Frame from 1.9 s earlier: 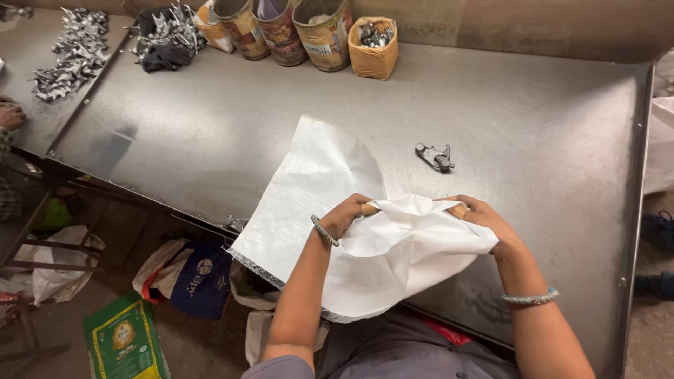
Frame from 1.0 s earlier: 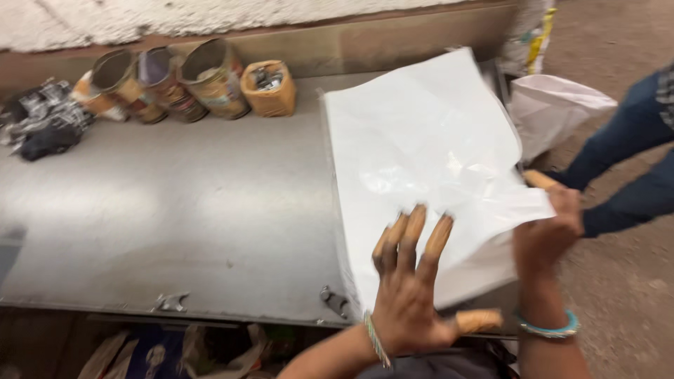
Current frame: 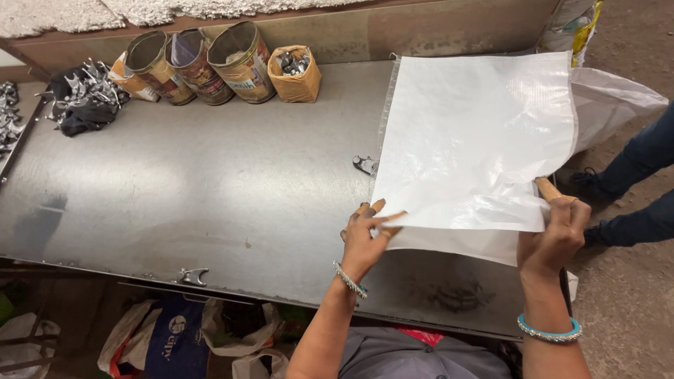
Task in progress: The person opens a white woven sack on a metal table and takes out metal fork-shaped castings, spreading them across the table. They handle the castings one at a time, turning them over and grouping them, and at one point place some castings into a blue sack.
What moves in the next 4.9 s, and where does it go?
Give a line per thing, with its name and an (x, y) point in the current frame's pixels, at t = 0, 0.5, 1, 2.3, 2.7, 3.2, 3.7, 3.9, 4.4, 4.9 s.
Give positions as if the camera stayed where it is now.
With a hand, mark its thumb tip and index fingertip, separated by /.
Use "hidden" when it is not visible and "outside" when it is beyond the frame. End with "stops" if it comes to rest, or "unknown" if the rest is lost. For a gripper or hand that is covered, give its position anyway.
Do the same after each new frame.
white woven sack: (474, 153) (484, 166) (470, 175) (454, 168) (446, 191) (518, 94) (424, 152) (424, 134) (399, 139) (406, 173)
left hand: (398, 230)/(401, 210) (357, 193)/(362, 186) (387, 213)/(393, 210) (404, 246)/(372, 231) (387, 222)/(392, 223) (302, 178)/(310, 153) (416, 194)/(368, 171) (395, 183)/(380, 146) (354, 182)/(337, 163) (386, 204)/(382, 200)
right hand: (527, 202)/(547, 200) (472, 240)/(486, 227) (523, 185)/(503, 181) (447, 202)/(447, 180) (464, 208)/(453, 216) (609, 127)/(586, 110) (492, 222)/(465, 196) (470, 214)/(524, 181) (422, 208)/(470, 193) (452, 182)/(426, 187)

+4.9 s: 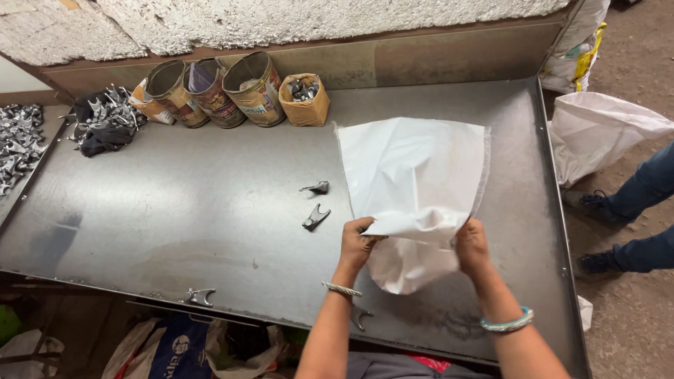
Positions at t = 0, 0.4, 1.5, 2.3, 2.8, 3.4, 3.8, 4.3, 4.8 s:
white woven sack: (413, 195) (421, 207) (414, 184) (463, 133) (463, 184) (441, 212) (448, 135) (422, 131) (423, 125)
left hand: (393, 226)/(388, 221) (373, 219)/(359, 243) (347, 239)/(369, 212) (311, 191)/(307, 148) (410, 215)/(387, 182) (411, 220)/(410, 217) (388, 174)/(376, 180) (397, 171)/(379, 137) (398, 155)/(399, 116)
right hand: (459, 205)/(432, 209) (483, 231)/(466, 245) (410, 235)/(418, 229) (588, 177)/(557, 154) (540, 254)/(529, 230) (509, 213)/(487, 209) (533, 150)/(523, 165) (465, 167)/(484, 156) (392, 168)/(396, 149)

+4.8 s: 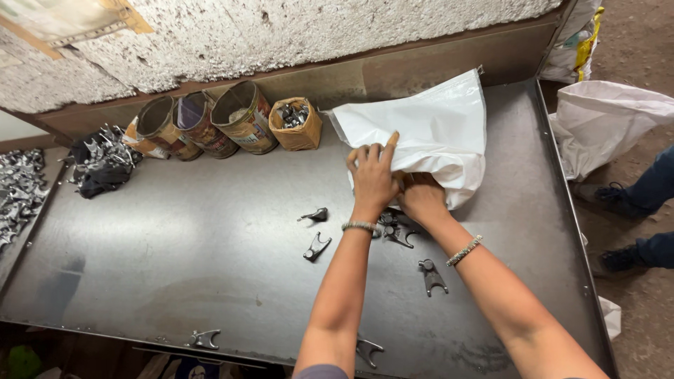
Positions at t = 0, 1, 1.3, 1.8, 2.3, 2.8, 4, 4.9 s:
white woven sack: (421, 137) (413, 146) (408, 141) (409, 147) (403, 178) stops
metal fork casting: (432, 276) (432, 276) (432, 276) (432, 276) (432, 276) hidden (431, 317) (445, 324)
metal fork casting: (398, 234) (398, 234) (408, 249) (422, 272) (438, 297) (446, 288) stops
metal fork casting: (316, 247) (316, 247) (316, 247) (316, 247) (316, 247) (316, 247) (325, 251) (381, 261)
metal fork casting: hidden hidden hidden hidden (347, 208) (380, 260) (406, 275) (406, 275)
metal fork casting: hidden hidden hidden hidden (331, 217) hidden (396, 289) (396, 289)
metal fork casting: (315, 216) (315, 216) (315, 216) (315, 216) (315, 216) (315, 216) (336, 276) (375, 300)
left hand: (398, 171)/(395, 131) (362, 182)/(340, 137) (376, 142)/(343, 125) (410, 162)/(368, 124) (363, 218)/(351, 189) (403, 273)/(390, 237) (332, 286)/(321, 234) (444, 327)/(443, 315)
right hand: (393, 184)/(395, 163) (391, 190)/(407, 155) (388, 227)/(389, 211) (388, 255)/(380, 230) (466, 322)/(453, 303) (454, 316)/(437, 304) (474, 322)/(475, 292) (485, 327)/(483, 303)

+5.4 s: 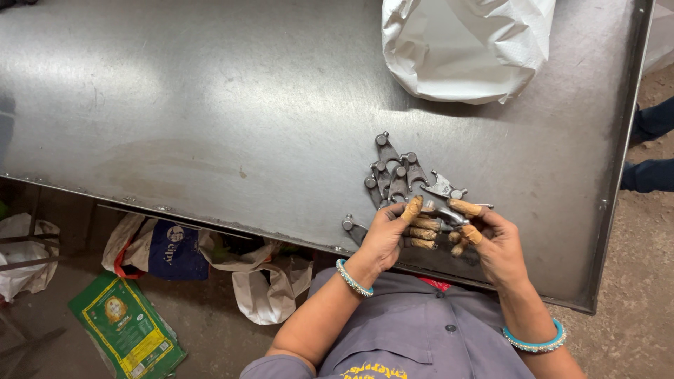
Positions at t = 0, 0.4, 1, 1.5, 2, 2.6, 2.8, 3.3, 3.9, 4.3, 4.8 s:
metal fork casting: (443, 188) (443, 188) (436, 186) (448, 213) (459, 214) (457, 221) (460, 220) (423, 30) hidden hidden hidden
metal fork casting: hidden hidden hidden hidden hidden hidden hidden (441, 223) (441, 230) (441, 248) (455, 231)
metal fork casting: (399, 184) (399, 184) (399, 184) (399, 184) (399, 184) (399, 184) (399, 184) (399, 184) (399, 184) (399, 184) (405, 165)
metal fork casting: (355, 232) (355, 232) (355, 232) (355, 232) (355, 232) (355, 232) (355, 232) (355, 232) (355, 232) (371, 220) (398, 189)
left hand: (415, 204)/(425, 212) (431, 209)/(431, 212) (428, 92)/(422, 66) (406, 190)/(407, 170) (423, 204)/(428, 182) (432, 215)/(435, 209) (436, 212)/(437, 206) (422, 99)/(417, 74) (369, 252)/(347, 180) (378, 236)/(360, 189) (396, 196)/(388, 163)
right hand: (463, 226)/(457, 207) (462, 225)/(452, 215) (434, 201)/(444, 190) (450, 222)/(474, 209) (484, 214)/(470, 215) (485, 208)/(461, 208) (479, 210)/(460, 212) (452, 237)/(466, 211) (447, 249)/(457, 233) (442, 258)/(449, 236) (462, 245)/(475, 227)

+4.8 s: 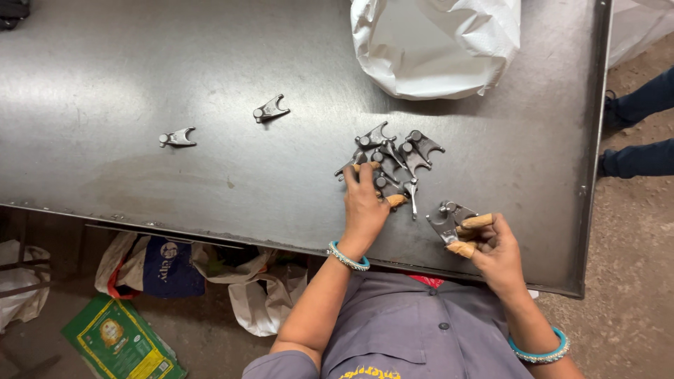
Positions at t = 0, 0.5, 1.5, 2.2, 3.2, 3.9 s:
metal fork casting: (447, 227) (451, 218) (424, 206) hidden hidden hidden
metal fork casting: (457, 211) (455, 211) (450, 211) (452, 210) (434, 209) (411, 19)
metal fork casting: (392, 165) (406, 192) stops
left hand: (386, 197)/(376, 164) (417, 212)/(414, 193) (411, 207)/(411, 200) (401, 177)/(399, 160) (410, 209)/(412, 200) (403, 99)/(399, 78)
right hand: (455, 241)/(466, 223) (469, 214)/(455, 215) (455, 217)/(457, 204) (453, 223)/(458, 201) (449, 217)/(442, 208) (416, 156)/(414, 136)

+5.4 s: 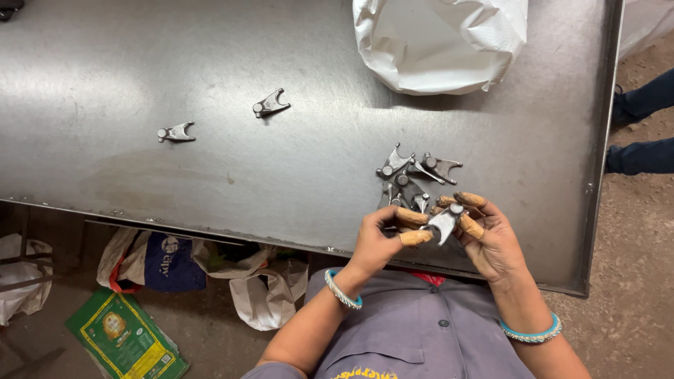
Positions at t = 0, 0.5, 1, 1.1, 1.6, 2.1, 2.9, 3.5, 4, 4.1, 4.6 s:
metal fork casting: (444, 223) (438, 212) (401, 127) (421, 45) hidden hidden hidden hidden hidden hidden hidden
metal fork casting: (442, 167) (442, 167) (449, 172) (449, 171) (469, 199) (466, 227) (448, 221) (440, 221) (439, 219) (440, 221) (539, 196)
metal fork casting: (411, 189) (411, 189) (411, 189) (411, 189) (411, 189) (419, 185) (425, 182) stops
metal fork casting: (397, 212) (397, 212) (397, 212) (397, 212) (397, 212) (398, 196) (405, 186) stops
left hand: (425, 234)/(422, 218) (414, 209)/(418, 208) (413, 128)/(408, 113) (405, 119)/(401, 93) (403, 222)/(382, 180) (413, 212)/(403, 191) (418, 222)/(417, 215) (407, 216)/(410, 216) (405, 208)/(414, 209) (409, 209)/(416, 211) (379, 182)/(364, 159)
right hand: (466, 217)/(463, 198) (457, 217)/(447, 212) (446, 189)/(443, 164) (443, 190)/(427, 155) (447, 207)/(453, 193) (481, 224)/(475, 202) (457, 230)/(455, 200) (442, 236)/(446, 213) (442, 238)/(448, 219) (440, 241)/(447, 221) (533, 211)/(560, 202)

